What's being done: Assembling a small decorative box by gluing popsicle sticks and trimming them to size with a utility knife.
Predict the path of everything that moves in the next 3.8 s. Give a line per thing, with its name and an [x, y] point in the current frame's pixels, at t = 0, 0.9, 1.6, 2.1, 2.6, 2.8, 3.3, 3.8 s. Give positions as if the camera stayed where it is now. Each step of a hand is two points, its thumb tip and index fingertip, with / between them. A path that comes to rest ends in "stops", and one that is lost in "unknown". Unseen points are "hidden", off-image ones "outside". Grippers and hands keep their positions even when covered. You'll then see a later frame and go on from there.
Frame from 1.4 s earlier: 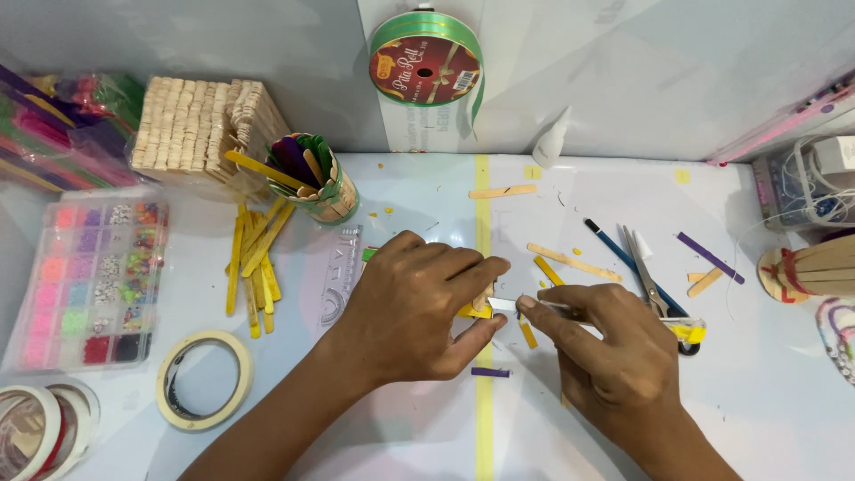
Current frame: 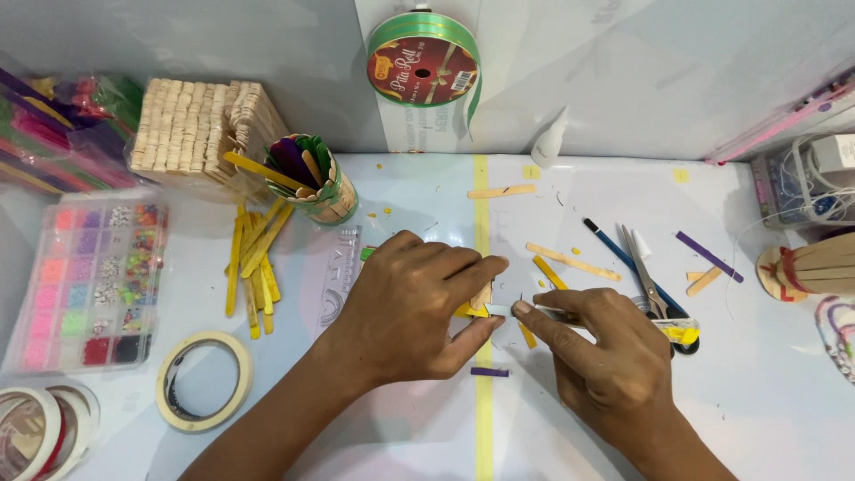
right hand: [565, 312]/[520, 306] [567, 306]/[520, 301] [571, 302]/[521, 297] [575, 298]/[524, 288] [570, 302]/[524, 295] [572, 318]/[528, 309] [565, 294]/[533, 284] [561, 293]/[530, 283]

